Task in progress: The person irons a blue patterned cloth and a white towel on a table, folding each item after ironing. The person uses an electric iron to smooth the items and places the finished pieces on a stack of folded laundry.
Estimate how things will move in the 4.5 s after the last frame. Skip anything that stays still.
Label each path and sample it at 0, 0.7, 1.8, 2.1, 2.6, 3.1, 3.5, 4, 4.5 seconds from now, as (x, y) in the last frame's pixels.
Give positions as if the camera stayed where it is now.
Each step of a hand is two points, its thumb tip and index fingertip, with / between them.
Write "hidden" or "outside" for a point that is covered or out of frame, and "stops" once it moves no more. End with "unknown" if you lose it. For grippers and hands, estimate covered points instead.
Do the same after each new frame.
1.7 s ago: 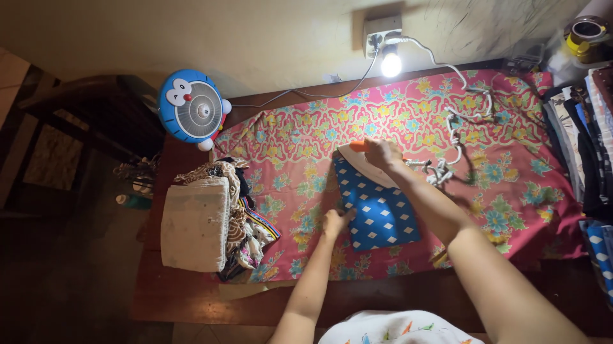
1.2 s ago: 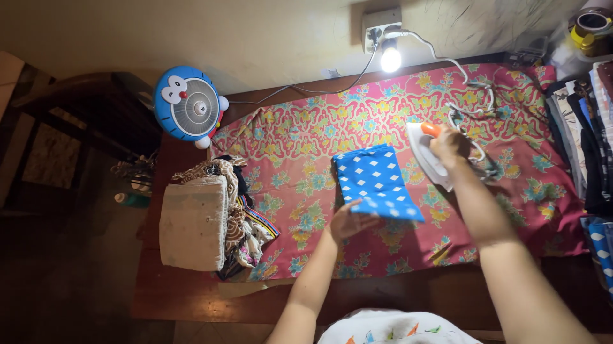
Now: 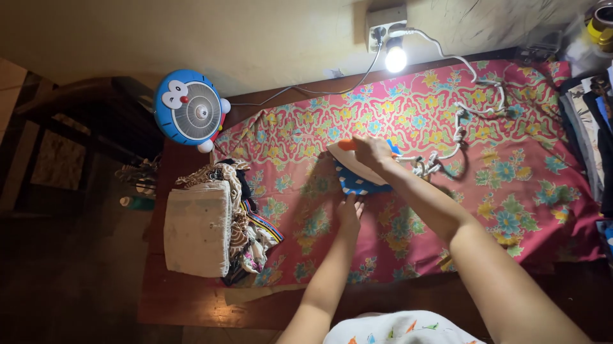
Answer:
white and orange electric iron: (359, 160) (431, 150) (396, 155) (442, 153) (460, 152) stops
blue cloth with white diamonds: (364, 176) (361, 137) (371, 164) (373, 156) (505, 187) outside outside outside outside
left hand: (356, 189)/(347, 194) (375, 153)/(368, 149) (357, 176)/(345, 172) (360, 167)/(350, 174) (499, 229)/(507, 224) outside outside outside outside/(606, 260)
right hand: (356, 151)/(354, 139) (433, 137)/(435, 133) (396, 133)/(417, 134) (442, 137)/(450, 117) (550, 189)/(506, 193) outside outside outside outside

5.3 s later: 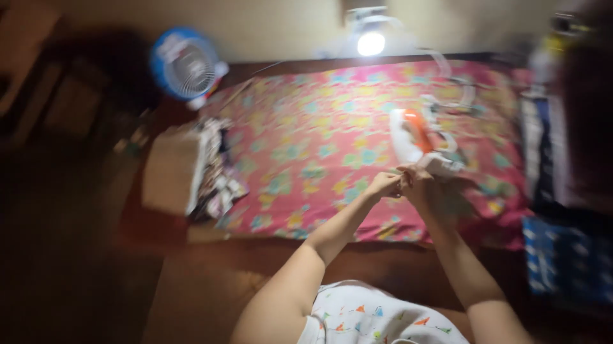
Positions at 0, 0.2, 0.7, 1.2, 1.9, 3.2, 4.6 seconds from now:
white and orange electric iron: (414, 137) (414, 137) (414, 137) (414, 137) (414, 137) (414, 137) (416, 154)
white towel: (172, 172) (172, 172) (172, 172) (166, 178) (163, 181) (145, 127) (323, 148)
left hand: (406, 173)/(407, 178) (359, 171)/(366, 175) (284, 171)/(286, 171) (201, 175)/(185, 168) (182, 177)/(185, 189) (175, 119)/(180, 129) (274, 148)/(270, 144)
right hand: (401, 171)/(398, 166) (361, 158)/(352, 155) (278, 169)/(270, 165) (238, 177)/(231, 169) (223, 175)/(228, 173) (260, 142)/(263, 137) (421, 146)/(422, 131)

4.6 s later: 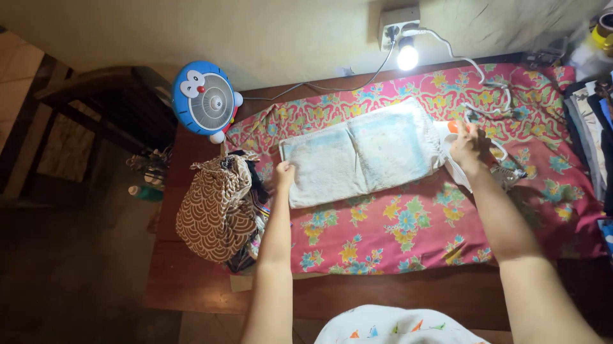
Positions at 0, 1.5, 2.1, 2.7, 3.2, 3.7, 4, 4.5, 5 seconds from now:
white and orange electric iron: (460, 151) (475, 136) (475, 136) (475, 136) (475, 136) (475, 136) (475, 136) (475, 136) (493, 141)
white towel: (359, 155) (376, 170) (376, 167) (352, 134) (358, 97) (364, 152) (360, 159) (359, 162) (354, 158)
left hand: (297, 158)/(290, 154) (367, 148)/(358, 150) (357, 140)/(361, 143) (233, 110)/(230, 109) (191, 95)/(192, 79) (235, 185)/(231, 192) (222, 193)/(211, 198) (365, 182)/(337, 169) (458, 193)/(463, 174)
right hand: (458, 140)/(456, 124) (378, 157)/(370, 157) (403, 148)/(394, 149) (509, 86)/(491, 82) (517, 20)/(512, 20) (465, 169)/(465, 178) (460, 188)/(469, 192) (512, 154)/(514, 138) (486, 127)/(479, 124)

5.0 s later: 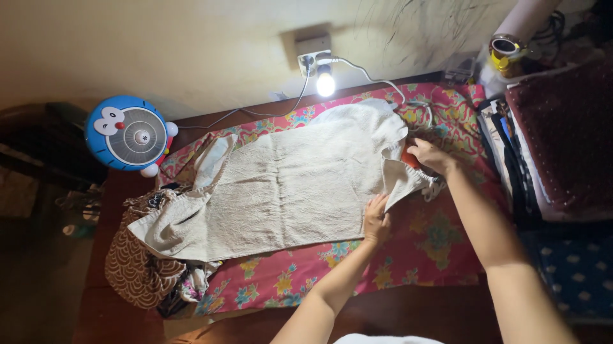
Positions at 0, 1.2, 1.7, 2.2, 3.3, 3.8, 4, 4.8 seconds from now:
white and orange electric iron: (413, 162) (429, 120) stops
white towel: (287, 186) (307, 197) (317, 198) (303, 196) (300, 175) (309, 188) (301, 195) (297, 200)
left hand: (389, 213)/(392, 194) (432, 240)/(436, 240) (313, 179)/(307, 170) (204, 174)/(197, 176) (213, 165)/(206, 154) (199, 206)/(187, 196) (183, 202)/(173, 194) (254, 142)/(256, 136)
right hand: (406, 150)/(402, 146) (383, 97)/(382, 105) (331, 164)/(331, 153) (326, 150)/(326, 148) (270, 159)/(261, 141) (237, 226)/(232, 205) (244, 233)/(236, 212) (333, 131)/(332, 129)

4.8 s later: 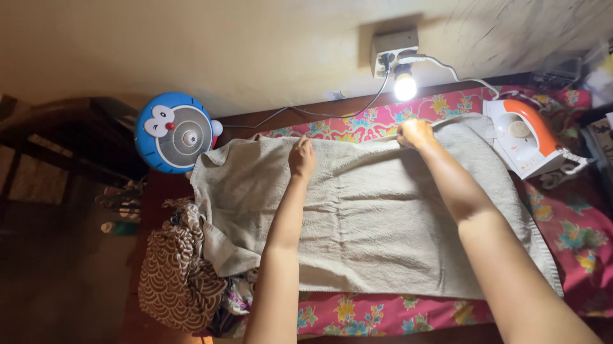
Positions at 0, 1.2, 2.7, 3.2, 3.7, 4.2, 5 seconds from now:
white and orange electric iron: (522, 136) (504, 138) (472, 156) (476, 199) (465, 137) (451, 223) (410, 166)
left hand: (310, 145)/(312, 139) (432, 233)/(427, 212) (532, 324)/(534, 297) (525, 325)/(536, 303) (534, 320)/(541, 311) (391, 235)/(371, 219) (391, 235)/(374, 217)
right hand: (398, 136)/(396, 133) (514, 128)/(524, 109) (470, 142)/(490, 143) (502, 192)/(490, 187) (474, 125)/(478, 118) (460, 226)/(456, 214) (410, 154)/(418, 160)

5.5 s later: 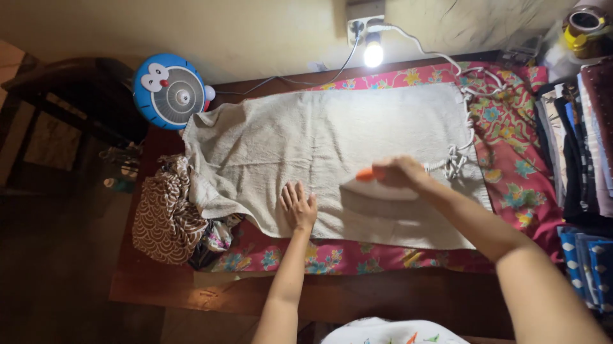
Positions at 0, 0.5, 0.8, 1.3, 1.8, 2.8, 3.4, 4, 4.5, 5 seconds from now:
white and orange electric iron: (381, 184) (364, 148) (388, 214) (460, 202) (396, 159) (320, 128) (308, 168) (298, 129) (278, 156) (264, 137)
left hand: (313, 194)/(299, 181) (313, 193)/(305, 178) (310, 197)/(302, 182) (309, 200)/(301, 185) (307, 200)/(299, 185) (276, 197)/(267, 183) (259, 193)/(255, 181) (255, 191)/(251, 182) (248, 192)/(236, 180) (250, 191)/(236, 179)
right hand: (377, 182)/(379, 171) (357, 137)/(359, 132) (385, 209)/(379, 195) (465, 193)/(475, 185) (388, 148)/(395, 145) (317, 121)/(319, 112) (300, 163)/(309, 157) (293, 125)/(293, 112) (269, 157)/(278, 147) (259, 132)/(258, 124)

